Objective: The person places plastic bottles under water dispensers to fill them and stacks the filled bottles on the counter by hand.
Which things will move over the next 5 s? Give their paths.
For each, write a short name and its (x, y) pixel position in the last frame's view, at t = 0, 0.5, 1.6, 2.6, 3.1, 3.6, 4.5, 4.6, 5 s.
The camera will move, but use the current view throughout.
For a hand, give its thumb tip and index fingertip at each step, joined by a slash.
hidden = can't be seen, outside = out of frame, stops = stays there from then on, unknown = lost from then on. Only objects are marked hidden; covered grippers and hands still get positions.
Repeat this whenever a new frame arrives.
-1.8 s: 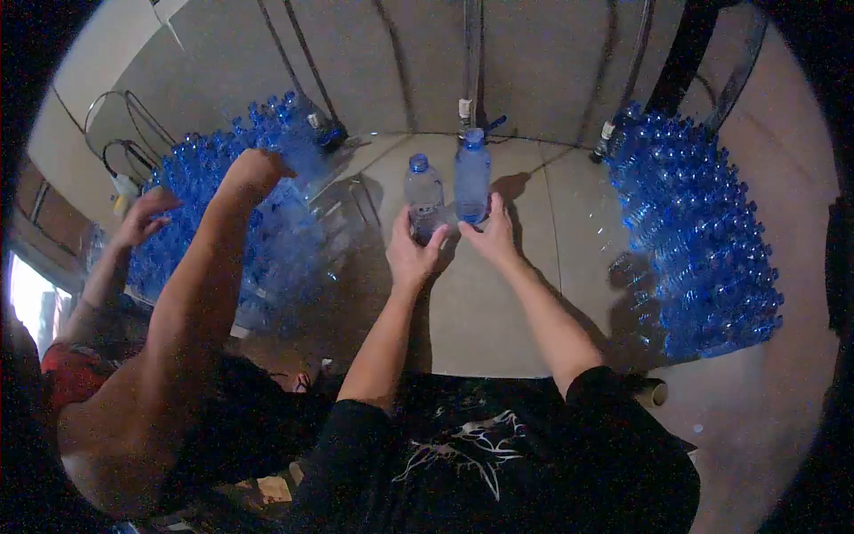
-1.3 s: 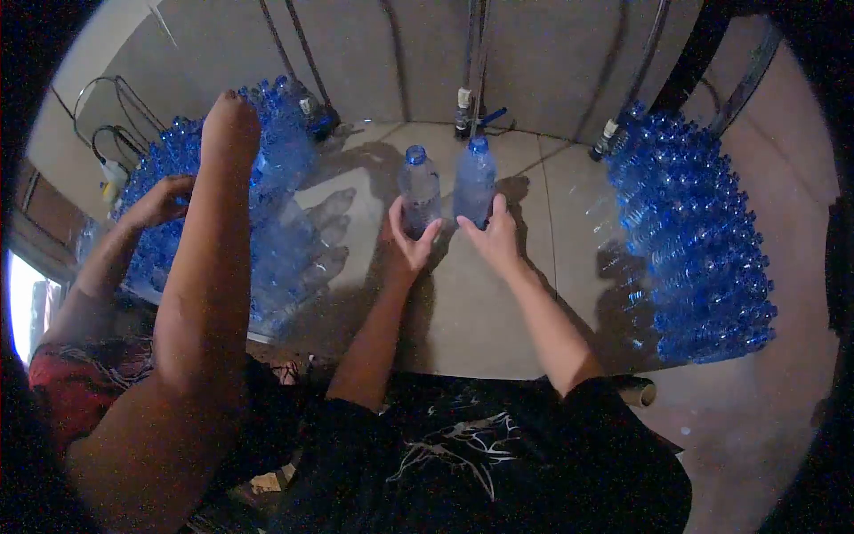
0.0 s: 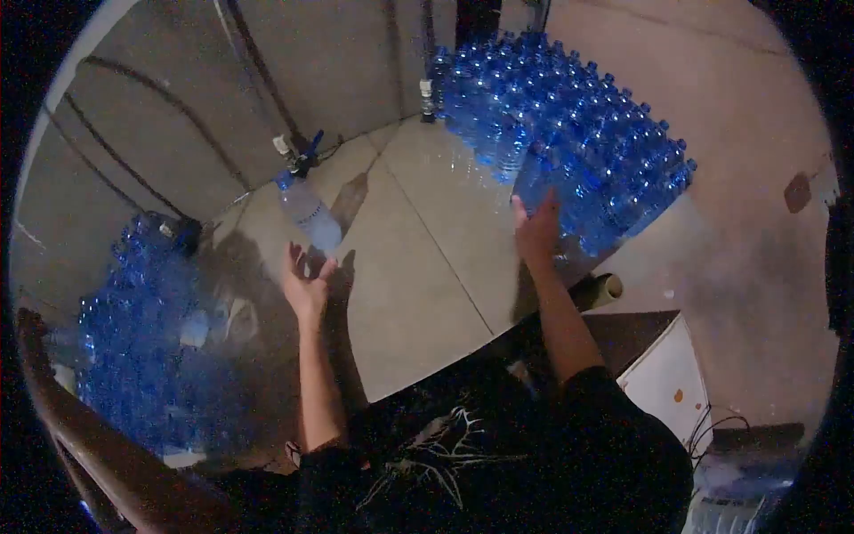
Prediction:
blue plastic bottle: hidden hidden (259, 263) (270, 253) (266, 253) (265, 246) stops
left hand: (329, 261)/(291, 243) (296, 392)/(275, 378) (292, 277)/(258, 275) (300, 270)/(267, 258) (298, 269)/(265, 260) (294, 259)/(263, 256) (298, 263)/(265, 259) stops
right hand: (518, 199)/(553, 186) (250, 309)/(235, 273) (317, 254)/(326, 206) (325, 256)/(341, 214) (361, 173)/(366, 162) (341, 151)/(341, 145) (296, 270)/(312, 227) (313, 245)/(337, 203) (316, 245)/(336, 206)

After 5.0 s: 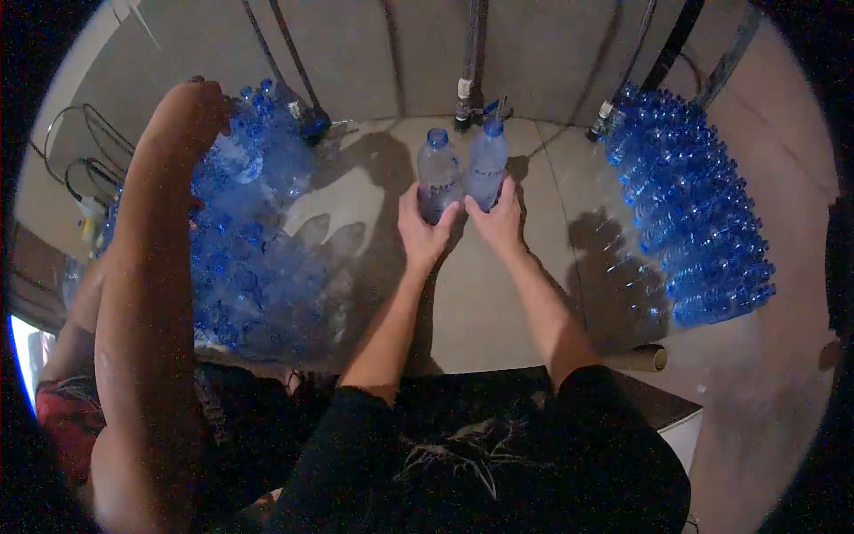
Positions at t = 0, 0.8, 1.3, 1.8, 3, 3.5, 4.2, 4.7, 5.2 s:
blue plastic bottle: (487, 166) (493, 170) (518, 201) (556, 222) hidden hidden hidden hidden hidden
blue plastic bottle: (439, 175) (437, 177) (481, 163) (486, 165) (494, 173) (494, 173) (486, 173) stops
blue plastic bottle: hidden hidden hidden hidden (260, 270) (441, 211) (431, 191) stops
left hand: (456, 206)/(417, 183) (453, 208)/(419, 182) (485, 197)/(464, 168) (489, 204)/(469, 175) (412, 313)/(404, 295) (459, 248)/(422, 216) (455, 220)/(420, 197) (458, 225)/(417, 197) (453, 223)/(413, 199)
right hand: (469, 198)/(502, 173) (474, 204)/(507, 177) (495, 230)/(531, 206) (530, 247)/(571, 228) (241, 250)/(223, 219) (462, 197)/(492, 156) (473, 215)/(508, 181) stops

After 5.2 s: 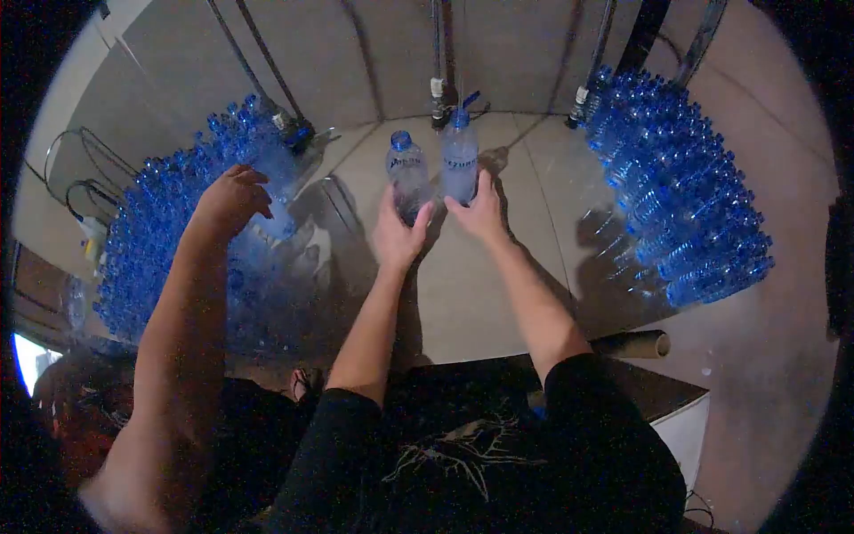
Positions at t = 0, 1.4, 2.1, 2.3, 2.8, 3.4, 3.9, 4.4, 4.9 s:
blue plastic bottle: (459, 159) (459, 159) (460, 158) (461, 157) (463, 155) (491, 191) (665, 279) hidden hidden
blue plastic bottle: (407, 178) (407, 180) (406, 178) (405, 178) (406, 179) (459, 155) (452, 157) (429, 168) (429, 168)
left hand: (427, 206)/(390, 187) (430, 206)/(392, 185) (428, 206)/(388, 181) (429, 206)/(388, 183) (431, 206)/(398, 188) (465, 192)/(447, 172) (450, 195)/(423, 163) (395, 312)/(384, 286) (353, 341)/(325, 317)
right hand: (447, 200)/(479, 169) (448, 201)/(479, 171) (445, 199)/(486, 162) (445, 195)/(483, 155) (449, 195)/(479, 162) (479, 226)/(509, 197) (638, 285)/(674, 286) (577, 261)/(592, 251) (288, 271)/(283, 224)

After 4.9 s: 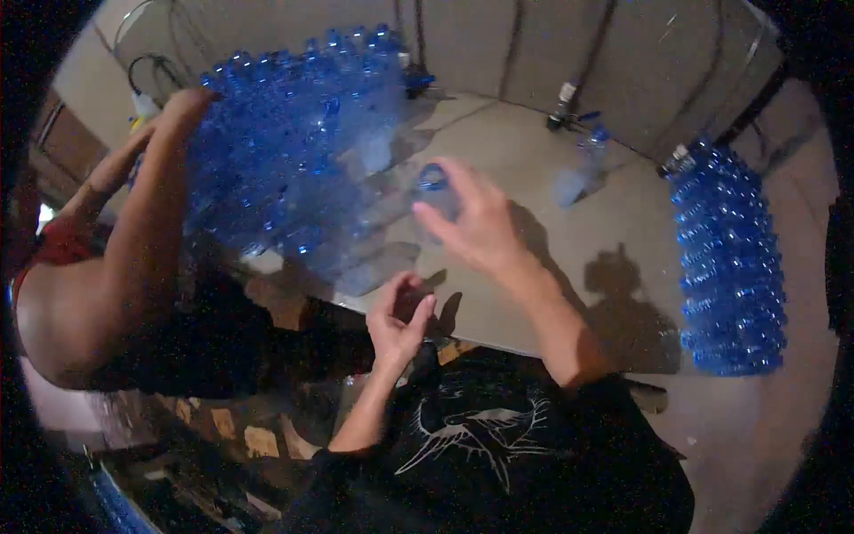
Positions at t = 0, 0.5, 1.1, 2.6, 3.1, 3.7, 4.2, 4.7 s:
blue plastic bottle: (434, 203) (537, 167) stops
left hand: (437, 303)/(413, 271) (538, 199)/(506, 164) (538, 196)/(514, 164) (535, 198)/(506, 160) stops
right hand: (418, 211)/(433, 161) (561, 191)/(598, 178) (556, 196)/(587, 184) (553, 201)/(586, 184) (554, 200)/(586, 183) (554, 200)/(584, 183) (552, 197)/(592, 177) (553, 193)/(596, 175)

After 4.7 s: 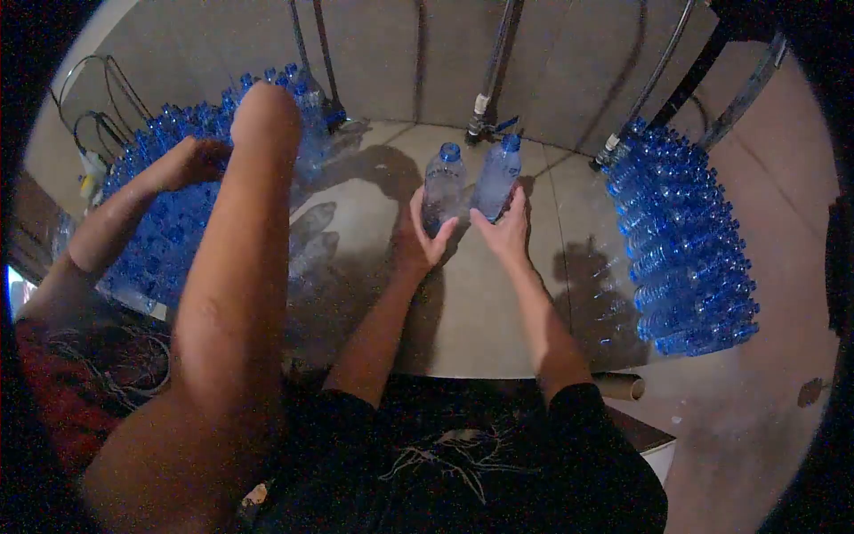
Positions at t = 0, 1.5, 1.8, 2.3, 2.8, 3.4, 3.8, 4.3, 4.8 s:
blue plastic bottle: (498, 179) (625, 337) (676, 359) (675, 344) hidden hidden hidden hidden hidden
blue plastic bottle: (443, 188) (497, 181) stops
blue plastic bottle: hidden hidden hidden hidden hidden hidden (254, 312) (253, 309) (426, 196)
left hand: (453, 222)/(419, 188) (492, 219)/(467, 176) (484, 225)/(459, 189) (472, 252)/(452, 216) (497, 313)/(494, 283) (393, 350)/(382, 327) (368, 312)/(350, 292) (344, 379)/(296, 359) (459, 222)/(422, 196)
right hand: (474, 212)/(519, 185) (595, 343)/(626, 338) (651, 357)/(676, 361) (652, 360)/(680, 373) (625, 308)/(639, 295) (288, 183)/(297, 126) (290, 184)/(297, 126) (234, 323)/(226, 268) (492, 205)/(537, 181)

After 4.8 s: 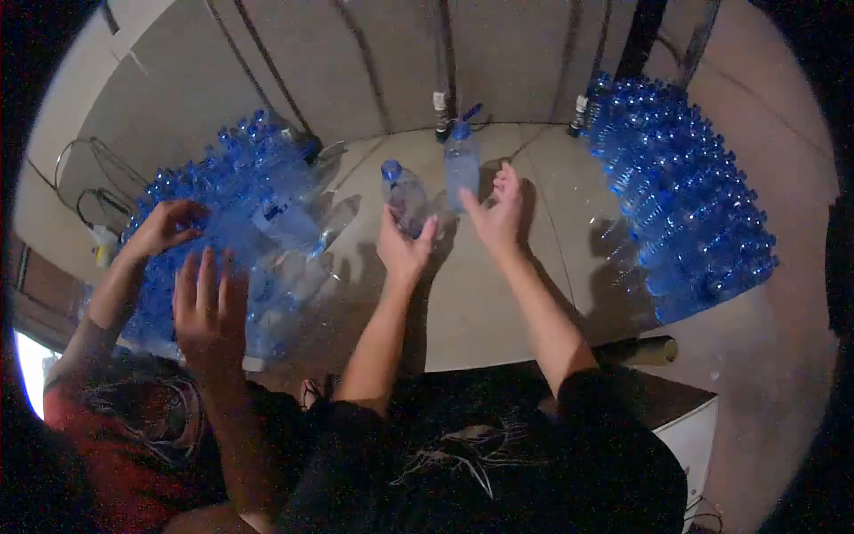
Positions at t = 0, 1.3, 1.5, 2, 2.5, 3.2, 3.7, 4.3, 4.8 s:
blue plastic bottle: (462, 168) (460, 169) (461, 170) (461, 169) (463, 169) (467, 172) (499, 198) (581, 152) hidden
blue plastic bottle: (406, 202) (409, 193) (406, 194) (411, 192) (413, 191) (424, 185) (462, 168) (465, 173) (470, 173)
left hand: (434, 219)/(396, 203) (428, 214)/(391, 194) (431, 214)/(390, 192) (432, 214)/(390, 192) (432, 216)/(394, 196) (442, 207)/(410, 185) (473, 198)/(445, 172) (493, 214)/(462, 180) (430, 266)/(423, 243)
right hand: (461, 196)/(499, 162) (456, 209)/(478, 185) (455, 213)/(479, 181) (455, 212)/(478, 178) (454, 207)/(484, 170) (456, 211)/(485, 188) (483, 229)/(514, 200) (557, 141)/(583, 131) (559, 114)/(586, 101)

